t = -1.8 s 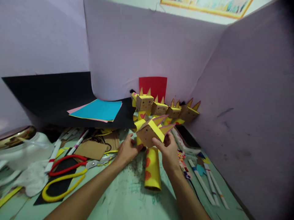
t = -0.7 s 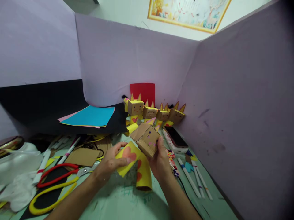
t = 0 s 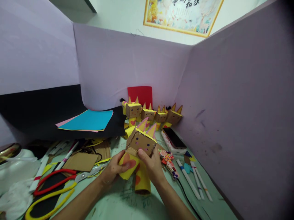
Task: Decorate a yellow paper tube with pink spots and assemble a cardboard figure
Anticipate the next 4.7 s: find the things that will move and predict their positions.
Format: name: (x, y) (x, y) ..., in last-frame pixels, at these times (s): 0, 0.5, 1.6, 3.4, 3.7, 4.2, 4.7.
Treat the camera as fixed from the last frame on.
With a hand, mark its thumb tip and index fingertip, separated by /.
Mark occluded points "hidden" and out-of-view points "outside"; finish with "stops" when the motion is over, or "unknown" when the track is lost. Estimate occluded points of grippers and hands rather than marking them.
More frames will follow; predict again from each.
cardboard box head with pointed ears: (142, 142) (130, 152) (112, 145) (128, 147) (127, 147) (133, 144) (128, 155)
short yellow tube with pink heart: (128, 165) hidden (117, 171) (131, 172) (131, 171) (131, 171) (128, 172)
long yellow tube with pink spots: (142, 178) (142, 178) (145, 155) (148, 164) stops
right hand: (138, 150)/(149, 133) (126, 161)/(142, 135) (141, 167)/(145, 146) (123, 173)/(126, 165) (123, 171)/(126, 164) (122, 170)/(125, 164) (121, 174)/(121, 159)

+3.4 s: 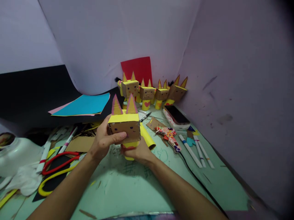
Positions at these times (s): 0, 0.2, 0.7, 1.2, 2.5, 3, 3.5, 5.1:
cardboard box head with pointed ears: (124, 127) (124, 128) (129, 125) (124, 136) (135, 133) (142, 124) (140, 125) (126, 137)
short yellow tube with pink heart: (130, 151) (130, 150) (130, 149) (128, 151) (129, 148) (120, 146) (121, 148) hidden
left hand: (124, 134)/(122, 119) (124, 132)/(123, 121) (129, 130)/(126, 116) (127, 144)/(122, 121) (135, 158)/(137, 143) (125, 144)/(127, 135) (127, 151)/(130, 135) unknown
right hand: (122, 152)/(125, 145) (122, 151)/(125, 144) (120, 149)/(124, 144) (121, 153)/(120, 140) (135, 141)/(140, 125) (141, 132)/(144, 120) (140, 132)/(141, 122) (125, 145)/(134, 124)

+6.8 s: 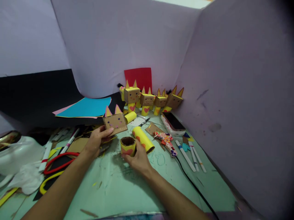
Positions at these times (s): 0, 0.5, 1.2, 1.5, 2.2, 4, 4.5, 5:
cardboard box head with pointed ears: (115, 123) (118, 135) (122, 127) stops
short yellow tube with pink heart: (128, 147) (132, 147) (135, 142) (136, 140) (126, 147) hidden hidden (129, 150)

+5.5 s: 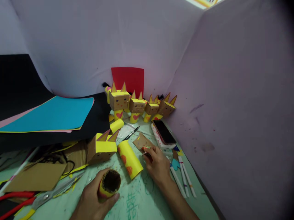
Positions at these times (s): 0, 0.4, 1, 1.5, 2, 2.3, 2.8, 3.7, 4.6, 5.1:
short yellow tube with pink heart: (110, 185) (110, 185) (110, 186) (110, 185) (110, 185) (111, 185) (111, 186) (108, 181) (113, 176) (114, 175)
floral patterned hot glue gun: (150, 151) (150, 151) (150, 151) (150, 151) (150, 151) (150, 151) (150, 151) (150, 151) (153, 152) (148, 171)
left hand: (115, 188)/(112, 172) (115, 188)/(112, 173) (115, 188)/(113, 173) (115, 189)/(113, 173) (115, 188)/(113, 172) (115, 189)/(113, 173) (115, 190)/(113, 173) (115, 185)/(111, 170) (113, 189)/(114, 167) (112, 186)/(117, 166)
right hand: (147, 156)/(143, 150) (147, 153)/(144, 155) (145, 152)/(144, 154) (145, 152)/(144, 155) (151, 153)/(152, 157) (145, 154)/(143, 155) (146, 154)/(142, 158) (175, 159)/(175, 159) (151, 164)/(148, 171) (145, 185)/(147, 187)

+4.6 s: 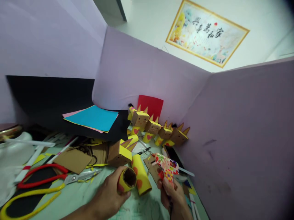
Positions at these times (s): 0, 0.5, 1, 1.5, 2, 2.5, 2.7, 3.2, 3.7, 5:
short yellow tube with pink heart: (127, 180) (128, 179) (127, 175) (138, 182) (131, 182) (129, 178) (128, 176) (125, 178) (126, 178) (127, 176)
floral patterned hot glue gun: (166, 167) (161, 183) (160, 179) (159, 175) (151, 172) (159, 173) (156, 179) (149, 186) (149, 183) (152, 181)
left hand: (126, 191)/(130, 172) (125, 189)/(132, 172) (123, 183)/(129, 166) (136, 193)/(132, 170) (134, 203)/(137, 176) (131, 193)/(134, 175) (126, 188)/(132, 170) (124, 183)/(132, 173) (124, 181)/(132, 172) (121, 180)/(131, 170)
right hand: (164, 178)/(159, 187) (156, 196)/(156, 204) unknown

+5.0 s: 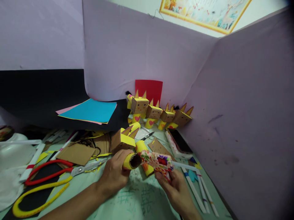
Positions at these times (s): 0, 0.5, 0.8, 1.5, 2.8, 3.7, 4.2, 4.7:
short yellow tube with pink heart: (132, 161) (131, 160) (131, 160) (131, 160) (127, 157) (128, 157) stops
left hand: (127, 166)/(135, 155) (128, 165)/(134, 154) (129, 165)/(134, 154) (128, 165)/(133, 154) (128, 162)/(131, 151) (128, 161)/(131, 152) (136, 167)/(137, 152) (136, 167)/(137, 153)
right hand: (156, 171)/(152, 170) (157, 166)/(152, 161) (156, 170)/(152, 160) (155, 169)/(152, 167) (156, 172)/(151, 167) (151, 178)/(148, 172) (154, 173)/(149, 165) unknown

